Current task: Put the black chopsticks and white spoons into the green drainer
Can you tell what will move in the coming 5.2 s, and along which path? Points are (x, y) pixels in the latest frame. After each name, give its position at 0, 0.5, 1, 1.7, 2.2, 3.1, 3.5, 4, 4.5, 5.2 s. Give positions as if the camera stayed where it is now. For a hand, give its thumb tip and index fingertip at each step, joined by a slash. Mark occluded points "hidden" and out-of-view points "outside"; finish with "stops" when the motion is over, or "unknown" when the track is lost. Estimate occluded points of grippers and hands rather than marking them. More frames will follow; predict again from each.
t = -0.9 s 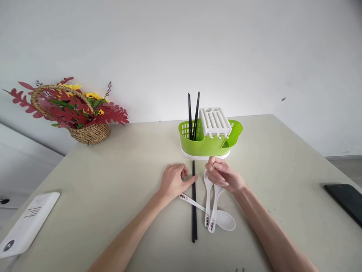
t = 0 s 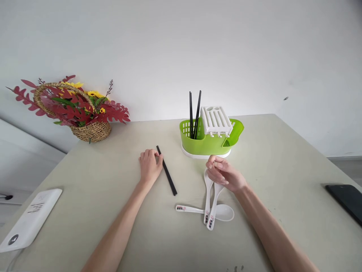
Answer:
pair of black chopsticks: (166, 169) (160, 167) (137, 160) (154, 150) (182, 167) (181, 158) (181, 159) (181, 159) (181, 159) (176, 156)
left hand: (160, 155)/(158, 158) (161, 155)/(154, 160) (143, 157)/(143, 158) (154, 144)/(154, 147) (177, 157)/(178, 159) (174, 156)/(177, 156) (175, 156)/(176, 157) (173, 155)/(175, 157) (173, 155)/(175, 157) (167, 152)/(168, 153)
right hand: (214, 164)/(211, 168) (215, 163)/(211, 168) (215, 164)/(211, 167) (212, 164)/(208, 169) (200, 169)/(193, 168) (199, 166)/(192, 168) (200, 166)/(193, 170) (200, 167)/(194, 171) (200, 167)/(197, 175) (206, 156)/(193, 162)

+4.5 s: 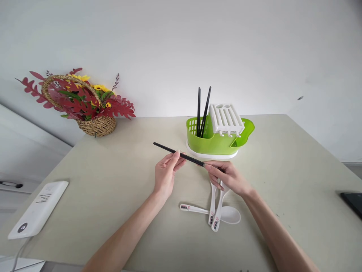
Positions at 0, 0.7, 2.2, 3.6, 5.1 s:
pair of black chopsticks: (188, 157) (182, 154) (194, 113) (190, 113) (190, 113)
left hand: (179, 152)/(180, 154) (173, 149)/(173, 150) (199, 108)/(192, 112) (153, 131)/(155, 135) (167, 156)/(167, 161)
right hand: (206, 166)/(203, 174) (213, 155)/(199, 161) (205, 166)/(195, 164) (205, 166)/(198, 166) (226, 176)/(235, 188)

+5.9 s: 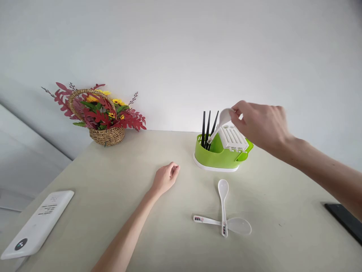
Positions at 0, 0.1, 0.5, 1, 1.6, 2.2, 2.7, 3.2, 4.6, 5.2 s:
small white spoon: (218, 127) (213, 132) (204, 141) hidden hidden (199, 141) (199, 141) (199, 141) (199, 141) hidden
small white spoon: (223, 206) (223, 206) (223, 206) (223, 206) (223, 206) (223, 206) (223, 206) (216, 195) (203, 143) (201, 142)
right hand: (235, 112)/(235, 115) (226, 118)/(227, 122) (210, 133)/(213, 138) (197, 137)/(205, 141) (196, 134)/(205, 139) (213, 179)/(218, 183) (224, 184)/(218, 183) (218, 171)/(219, 176) (211, 139)/(211, 145) (200, 143)/(199, 142)

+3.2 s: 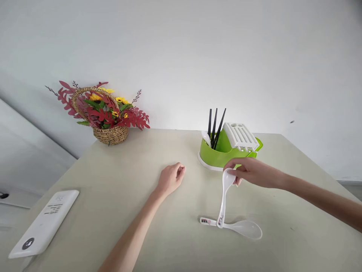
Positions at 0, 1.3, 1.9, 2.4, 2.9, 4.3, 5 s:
small white spoon: (224, 196) (210, 142) (208, 141) hidden hidden hidden hidden
large white spoon: (229, 226) (229, 226) (229, 226) (229, 226) (229, 226) (226, 138) (220, 146)
right hand: (226, 171)/(227, 176) (219, 137)/(218, 143) (206, 141)/(205, 140) (217, 153)/(217, 154) (254, 226)/(254, 225) (238, 128)/(238, 128) (221, 144)/(221, 146)

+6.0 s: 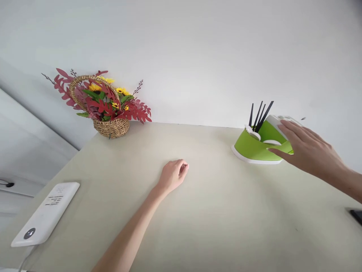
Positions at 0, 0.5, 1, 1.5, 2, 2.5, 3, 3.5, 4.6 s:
green and white drainer: (266, 144) (284, 142) stops
right hand: (272, 145)/(276, 123) (285, 159)/(289, 137) (242, 190)/(236, 172) (232, 179)/(228, 161) (233, 178)/(229, 162) stops

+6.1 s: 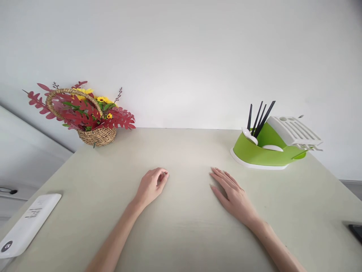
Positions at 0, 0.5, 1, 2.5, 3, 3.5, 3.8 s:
green and white drainer: (270, 149) (270, 149) (270, 149) (268, 148) (261, 147) stops
right hand: (214, 188)/(210, 174) (214, 188)/(210, 174) (229, 181)/(223, 175) (262, 176)/(260, 171) (256, 178)/(254, 173) stops

